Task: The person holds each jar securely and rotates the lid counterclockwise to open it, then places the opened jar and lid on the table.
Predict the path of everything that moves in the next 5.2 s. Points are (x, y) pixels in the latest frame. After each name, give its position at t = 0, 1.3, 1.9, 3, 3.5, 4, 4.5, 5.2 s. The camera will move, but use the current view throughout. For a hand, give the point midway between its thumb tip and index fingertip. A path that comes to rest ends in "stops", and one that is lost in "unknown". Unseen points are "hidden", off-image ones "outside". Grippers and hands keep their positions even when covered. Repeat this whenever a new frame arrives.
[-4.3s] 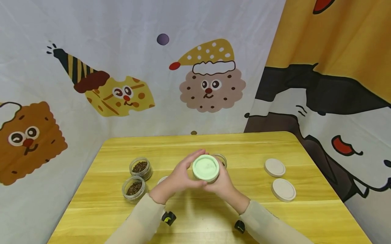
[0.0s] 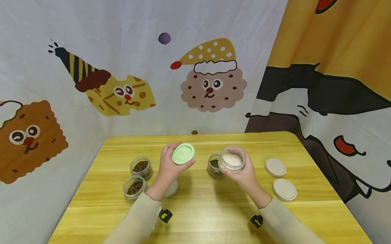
light green lid: (183, 154) (185, 154) (186, 155) (187, 155) (187, 156) (185, 156) (180, 155) (174, 158)
clear jar of white grains: (232, 160) (244, 162) (240, 165) stops
left hand: (189, 152) (192, 153) (193, 153) (193, 154) (193, 154) (192, 154) (184, 153) (175, 158)
right hand: (229, 159) (244, 162) (240, 164) (242, 164) (243, 163) (244, 164) (250, 156) (233, 155)

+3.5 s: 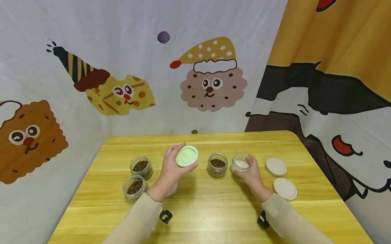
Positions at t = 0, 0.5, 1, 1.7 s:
light green lid: (186, 156) (185, 156) (180, 155) (173, 158)
left hand: (193, 155) (191, 154) (183, 153) (174, 158)
right hand: (243, 163) (244, 164) (251, 156) (233, 155)

